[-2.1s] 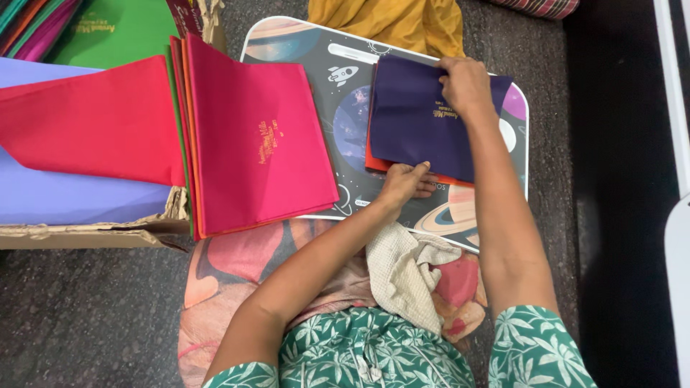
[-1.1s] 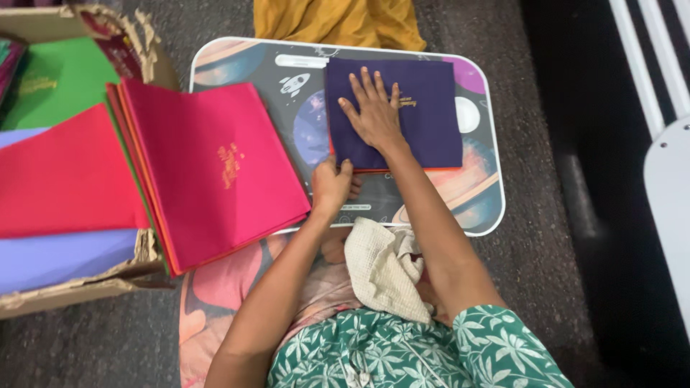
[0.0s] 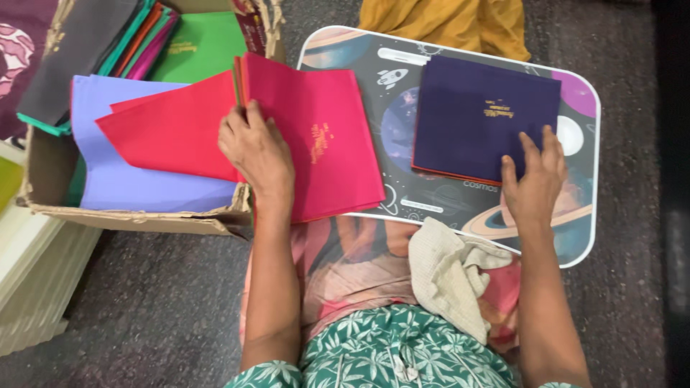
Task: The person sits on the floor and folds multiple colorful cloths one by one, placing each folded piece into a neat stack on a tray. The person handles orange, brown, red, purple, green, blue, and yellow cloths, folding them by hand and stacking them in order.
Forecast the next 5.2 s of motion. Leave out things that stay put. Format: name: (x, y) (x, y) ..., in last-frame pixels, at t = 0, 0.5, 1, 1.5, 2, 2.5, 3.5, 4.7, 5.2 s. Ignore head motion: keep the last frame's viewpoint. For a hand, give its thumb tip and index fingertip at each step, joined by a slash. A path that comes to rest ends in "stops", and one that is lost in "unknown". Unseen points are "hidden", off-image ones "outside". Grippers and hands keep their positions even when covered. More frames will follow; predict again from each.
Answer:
bright pink cloth: (315, 140) (322, 140) (324, 130) (566, 27) (469, 101) (477, 105) (482, 121) stops
brown cloth: hidden (308, 140) (308, 140) (308, 140) (308, 140) (308, 140) (308, 140) (317, 140) (385, 133)
orange cloth: hidden hidden hidden (262, 196) (262, 196) (262, 196) (262, 196) (270, 95) (359, 109)
left hand: (272, 119)/(255, 102) (282, 132)/(265, 111) (331, 140)/(329, 133) (363, 142)/(360, 130) (390, 173)/(397, 154) (443, 189)/(448, 161) (427, 177)/(431, 162) (290, 138)/(271, 113) (365, 160)/(365, 125)
right hand: (504, 159)/(523, 134) (390, 174)/(394, 149) (340, 157)/(333, 143) (595, 17)/(575, 12) (490, 156)/(475, 128) (514, 153)/(480, 130) (488, 186)/(481, 151) (528, 117)/(535, 105) (402, 154)/(393, 140)

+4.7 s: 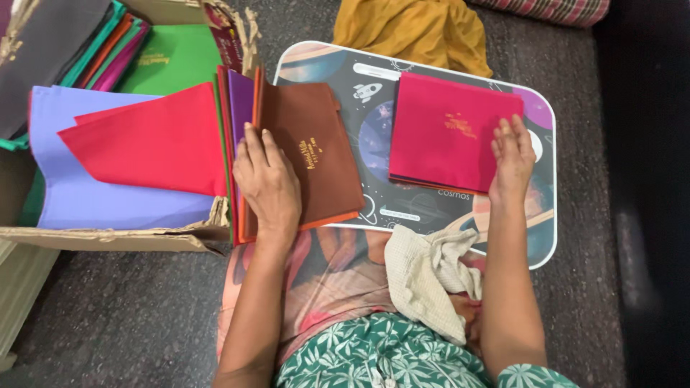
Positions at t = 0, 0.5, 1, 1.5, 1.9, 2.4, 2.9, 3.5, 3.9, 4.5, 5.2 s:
brown cloth: (304, 153) (372, 146) (384, 144) (508, 48) (468, 115) (458, 127) stops
orange cloth: (257, 108) (348, 123) (348, 137) (321, 138) (316, 140) (316, 141) (317, 140) (319, 136) (376, 116) (415, 142) (464, 120)
left hand: (277, 151)/(258, 127) (353, 173)/(353, 139) (351, 175)/(352, 148) (308, 156)/(312, 141) (310, 159)/(313, 143) (311, 160)/(313, 144) (310, 160)/(313, 144) (313, 158)/(315, 142) (371, 154)/(378, 138) (415, 184)/(423, 167) (426, 198)/(430, 165)
right hand: (506, 130)/(512, 118) (388, 166)/(379, 152) (384, 153)/(375, 145) (517, 89)/(495, 67) (480, 154)/(464, 130) (464, 173)/(450, 150) (453, 184)/(439, 162) (432, 191)/(437, 160) (433, 178)/(439, 153) (431, 162)/(433, 149) unknown

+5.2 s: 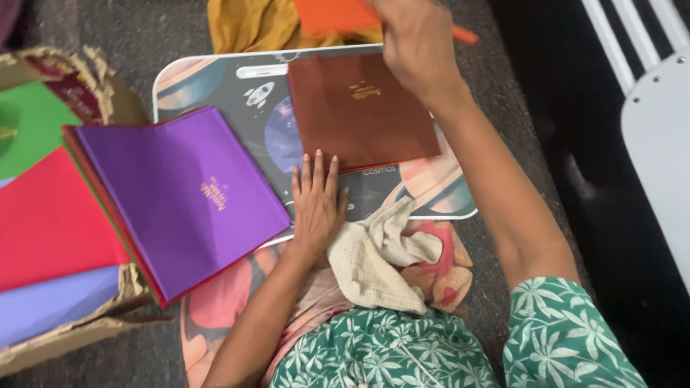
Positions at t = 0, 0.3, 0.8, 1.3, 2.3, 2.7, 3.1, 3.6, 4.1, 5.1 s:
orange cloth: (345, 104) (360, 89) (362, 102) (363, 107) (363, 107) (363, 107) (363, 107) (363, 107) (363, 107) hidden
purple cloth: (183, 199) (183, 199) (183, 199) (183, 199) (208, 190) (207, 191) (236, 171) (307, 98) (345, 112) (322, 134)
left hand: (346, 190)/(336, 158) (345, 192)/(332, 158) (346, 191)/(332, 159) (343, 191)/(330, 162) (182, 186)/(143, 169) (156, 200)/(133, 185) (260, 199)/(260, 176) (274, 187)/(262, 167) (288, 190)/(280, 170) (314, 201)/(311, 169)

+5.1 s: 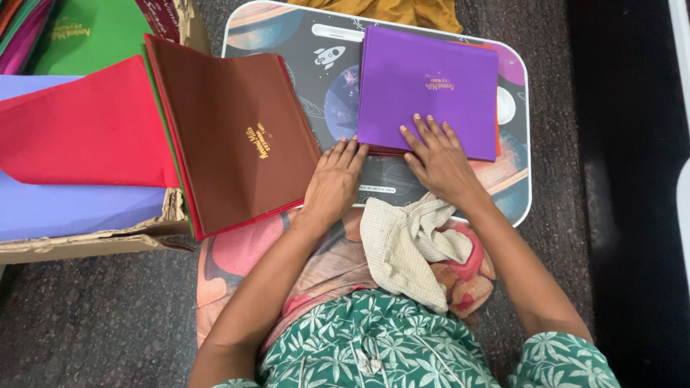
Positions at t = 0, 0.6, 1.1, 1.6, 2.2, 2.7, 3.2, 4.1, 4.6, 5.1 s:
brown cloth: (232, 135) (232, 135) (232, 135) (232, 137) (233, 141) (348, 90) (423, 85) (431, 86) (450, 81) (450, 80)
left hand: (355, 173)/(362, 141) (353, 171)/(362, 141) (231, 126)/(191, 97) (219, 138)/(192, 103) (221, 141)/(190, 104) (345, 166)/(334, 134) (356, 171)/(354, 139) (373, 105)/(364, 81) (371, 91)/(381, 65) (370, 93)/(378, 66)
right hand: (412, 154)/(404, 126) (430, 147)/(406, 121) (416, 157)/(408, 129) (378, 162)/(368, 139) (354, 176)/(343, 152) (375, 96)/(376, 88) (440, 124)/(422, 96) (501, 141)/(497, 100) (503, 112)/(504, 101) (489, 96)/(498, 96)

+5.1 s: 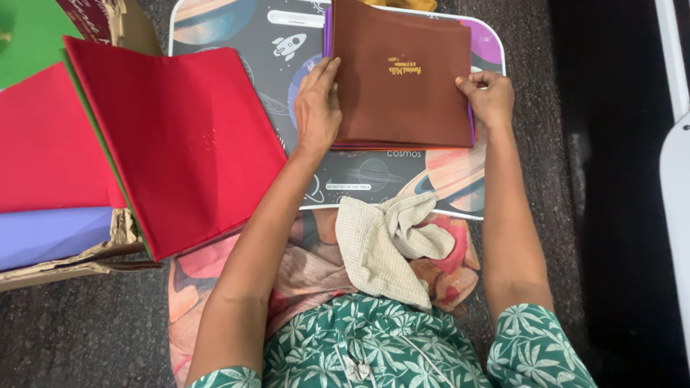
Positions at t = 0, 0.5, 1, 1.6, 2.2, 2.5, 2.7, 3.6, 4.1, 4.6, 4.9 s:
brown cloth: (401, 78) (401, 76) (369, 112) (369, 112) (369, 112) (369, 112) (369, 112) hidden hidden hidden hidden
red cloth: (181, 143) (181, 143) (181, 143) (210, 151) (319, 109) (582, 8) (413, 33) (396, 79) stops
olive green cloth: (99, 140) (99, 140) (99, 140) (99, 140) (99, 140) (99, 140) (99, 140) (99, 140) (99, 140) (99, 140) (181, 160)
left hand: (331, 88)/(336, 59) (339, 86)/(334, 56) (306, 101)/(297, 64) (149, 153)/(130, 146) (333, 191)/(325, 167) (333, 172)/(326, 146) (355, 176)/(351, 136) (359, 173)/(364, 139) (358, 173)/(362, 141) (187, 145)/(145, 118) (141, 153)/(123, 144)
right hand: (460, 80)/(469, 80) (469, 71)/(472, 74) (443, 91)/(457, 72) (409, 117)/(414, 101) (347, 96)/(353, 74) outside (430, 91)/(397, 59) (405, 130)/(380, 99) (401, 139)/(383, 103) (385, 151)/(391, 119) (380, 155)/(380, 129)

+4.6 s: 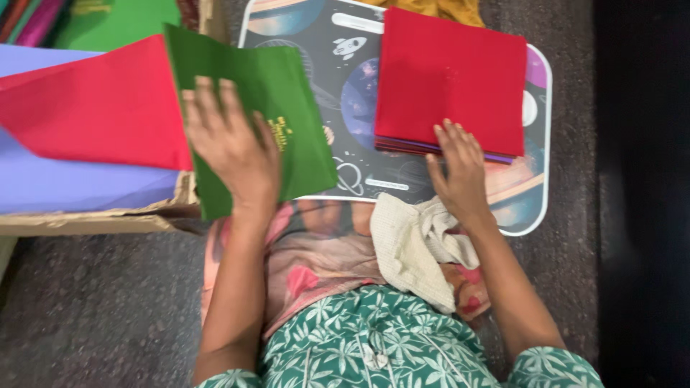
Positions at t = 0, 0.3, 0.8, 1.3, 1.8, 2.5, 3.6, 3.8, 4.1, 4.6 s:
olive green cloth: (261, 121) (267, 125) (345, 128) (553, 20) (462, 77) (459, 85) stops
long coral red cloth: (102, 108) (102, 108) (102, 108) (102, 108) (102, 108) (102, 108) (192, 102) (196, 110) (209, 96) (388, 203)
left hand: (258, 121)/(231, 90) (219, 121)/(207, 111) (376, 178)/(375, 144) (360, 162)/(355, 135) (358, 167)/(354, 142) (358, 167)/(353, 142) (348, 164)/(345, 152) (358, 174)/(357, 162) (369, 185)/(369, 175) (301, 151)/(321, 140)
right hand: (429, 156)/(439, 127) (426, 157)/(430, 133) (377, 139)/(370, 128) (575, 12)/(571, 6) (453, 128)/(437, 103) (436, 144)/(423, 119) (385, 150)/(378, 122) (357, 139)/(355, 114) (403, 133)/(398, 119) (545, 243)/(487, 227)

